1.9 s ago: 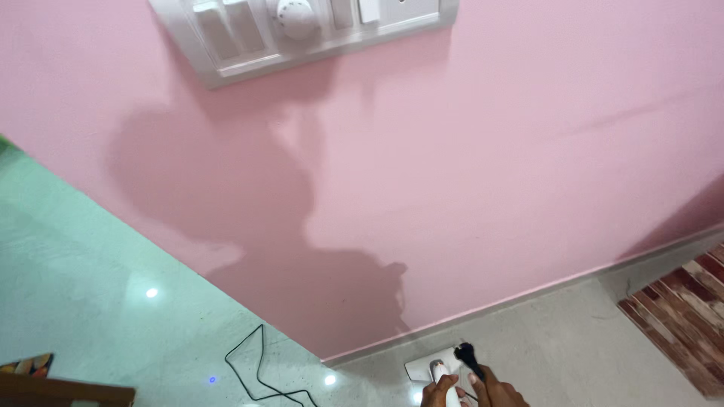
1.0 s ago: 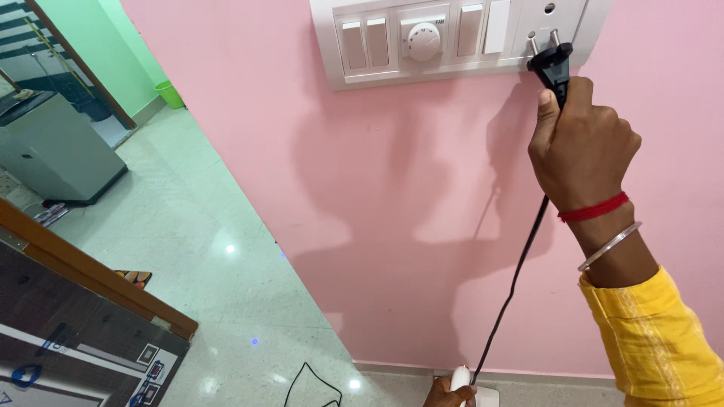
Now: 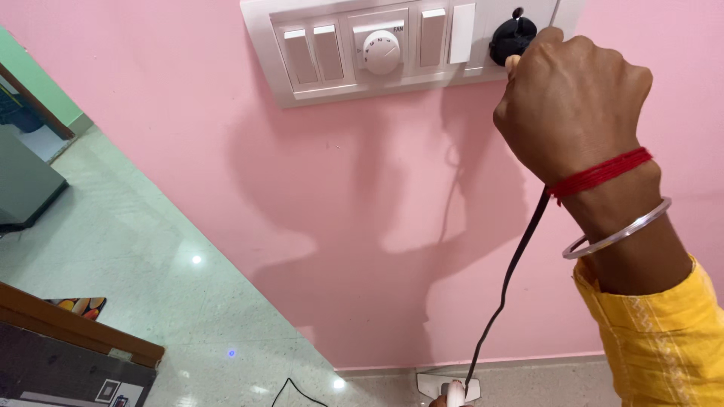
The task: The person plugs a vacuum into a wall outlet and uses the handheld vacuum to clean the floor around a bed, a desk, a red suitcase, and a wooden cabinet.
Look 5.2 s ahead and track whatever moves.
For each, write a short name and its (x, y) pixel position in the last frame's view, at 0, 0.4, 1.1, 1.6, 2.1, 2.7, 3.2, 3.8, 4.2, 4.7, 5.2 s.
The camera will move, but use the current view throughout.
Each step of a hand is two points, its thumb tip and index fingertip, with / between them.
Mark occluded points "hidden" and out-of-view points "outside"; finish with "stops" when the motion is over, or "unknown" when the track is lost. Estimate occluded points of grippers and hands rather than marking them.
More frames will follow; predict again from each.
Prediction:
white stick vacuum cleaner: (455, 392) (455, 396) outside outside outside outside outside outside outside outside outside
black power cord with plug: (515, 41) (507, 32) (522, 360) outside (433, 348) stops
left hand: (466, 385)/(458, 381) (465, 388)/(456, 385) outside outside outside outside outside outside outside outside outside
right hand: (517, 60)/(548, 80) (513, 53)/(540, 54) outside outside/(444, 404) outside outside outside outside outside outside outside

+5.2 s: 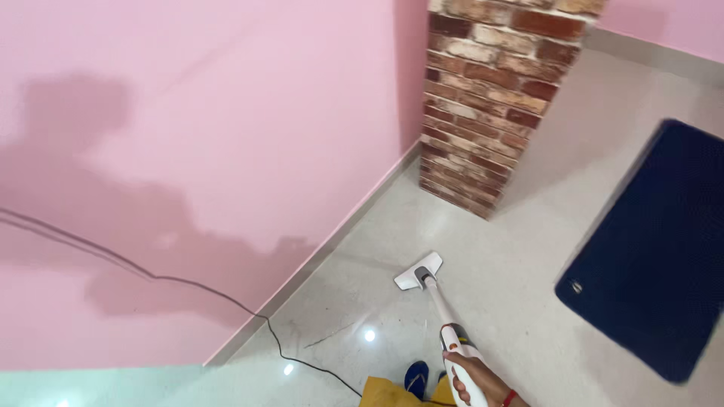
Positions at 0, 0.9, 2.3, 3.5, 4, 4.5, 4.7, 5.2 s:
white stick vacuum cleaner: (454, 337) (288, 348) (231, 319) (484, 366) (524, 299) (588, 227) (620, 200) (671, 155)
left hand: (509, 385)/(500, 370) (265, 350)/(237, 334) outside outside/(463, 402) (534, 361)/(519, 351) (586, 248)/(572, 260) (627, 217)/(611, 237) (691, 167)/(665, 192)
right hand: (444, 354)/(454, 374) (282, 342)/(295, 349) (228, 320)/(233, 331) (485, 378)/(473, 380) (535, 317)/(525, 325) (587, 234)/(572, 244) (624, 209)/(608, 219) (681, 163)/(659, 176)

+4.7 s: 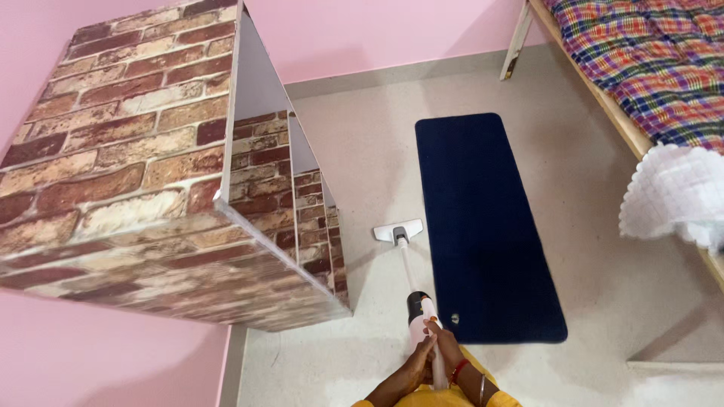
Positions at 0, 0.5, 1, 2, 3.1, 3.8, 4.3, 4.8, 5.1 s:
white stick vacuum cleaner: (419, 306) (423, 222) (399, 146) (404, 43) (475, 15) (539, 65) (572, 98) (569, 59) (544, 39)
left hand: (435, 330)/(439, 347) (442, 235)/(443, 254) (419, 150)/(414, 171) (426, 43)/(420, 52) (471, 20)/(470, 27) (526, 53)/(525, 66) (574, 76)/(560, 94) (552, 45)/(546, 63) (529, 33)/(522, 51)
right hand: (427, 320)/(424, 331) (433, 230)/(429, 244) (407, 146)/(404, 158) (433, 54)/(425, 58) (489, 36)/(478, 35) (540, 86)/(531, 85) (561, 86)/(551, 94) (537, 58)/(538, 69) (512, 47)/(518, 55)

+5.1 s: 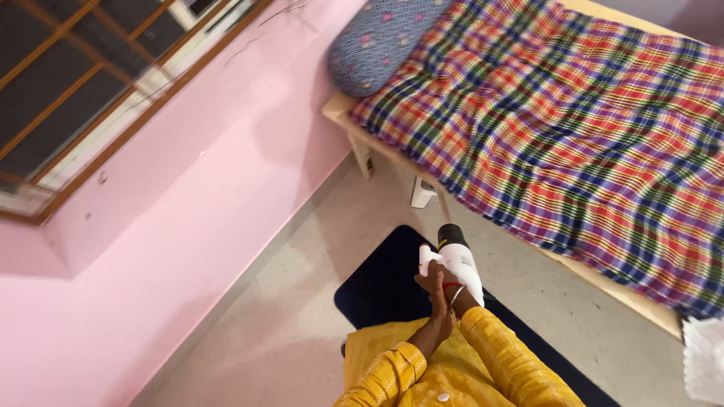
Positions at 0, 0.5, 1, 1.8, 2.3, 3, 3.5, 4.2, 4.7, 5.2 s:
white stick vacuum cleaner: (455, 249) (400, 264) (335, 267) (300, 243) (255, 304) (167, 394) outside outside outside outside
left hand: (437, 264)/(439, 278) (396, 295)/(399, 309) (351, 290)/(351, 303) (294, 270)/(305, 274) (268, 327)/(273, 330) (190, 402)/outside outside outside outside outside
right hand: (423, 279)/(435, 280) (368, 299)/(382, 290) (325, 283)/(337, 294) (280, 262)/(291, 265) (243, 339)/(255, 338) outside outside outside outside outside

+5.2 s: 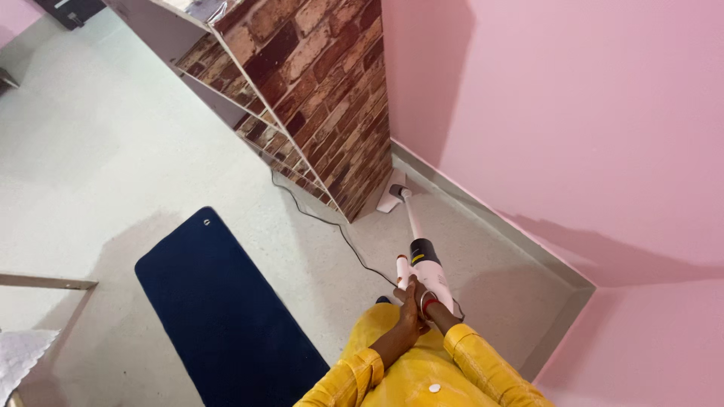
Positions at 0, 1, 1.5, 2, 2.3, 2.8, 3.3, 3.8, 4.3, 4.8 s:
white stick vacuum cleaner: (424, 258) (433, 275) (438, 324) (401, 391) (412, 384) outside outside (360, 402) (312, 314) (285, 273)
left hand: (409, 281)/(422, 293) (425, 311)/(444, 317) (450, 362)/(480, 354) outside/(446, 393) outside/(471, 398) outside outside outside (348, 351)/(336, 339) (313, 305)/(311, 307)
right hand: (395, 297)/(405, 299) (417, 327)/(427, 322) (461, 373)/(468, 362) outside outside outside outside outside (318, 327)/(323, 330) (279, 299)/(290, 299)

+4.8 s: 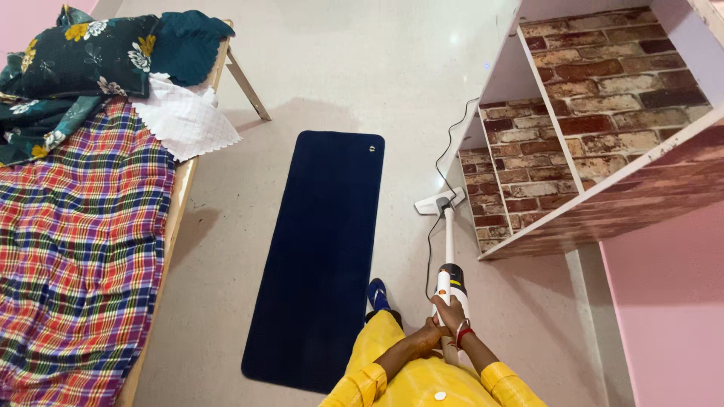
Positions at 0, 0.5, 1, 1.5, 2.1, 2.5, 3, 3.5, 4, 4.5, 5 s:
white stick vacuum cleaner: (451, 279) (423, 214) (403, 196) (405, 173) (419, 110) (421, 77) (400, 26) (431, 26) (471, 32) outside outside
left hand: (456, 332)/(441, 322) (419, 255)/(413, 257) (408, 233)/(395, 234) (417, 225)/(407, 206) (427, 151)/(414, 141) (425, 111)/(412, 112) (394, 30)/(397, 41) (409, 25)/(417, 36) (449, 37)/(456, 36) (470, 5)/(471, 7) outside
right hand: (432, 296)/(435, 302) (396, 231)/(404, 235) (389, 209)/(392, 217) (409, 184)/(406, 192) (419, 115)/(416, 125) (410, 85)/(410, 97) (417, 44)/(409, 52) (441, 49)/(432, 56) (465, 30)/(456, 42) outside outside

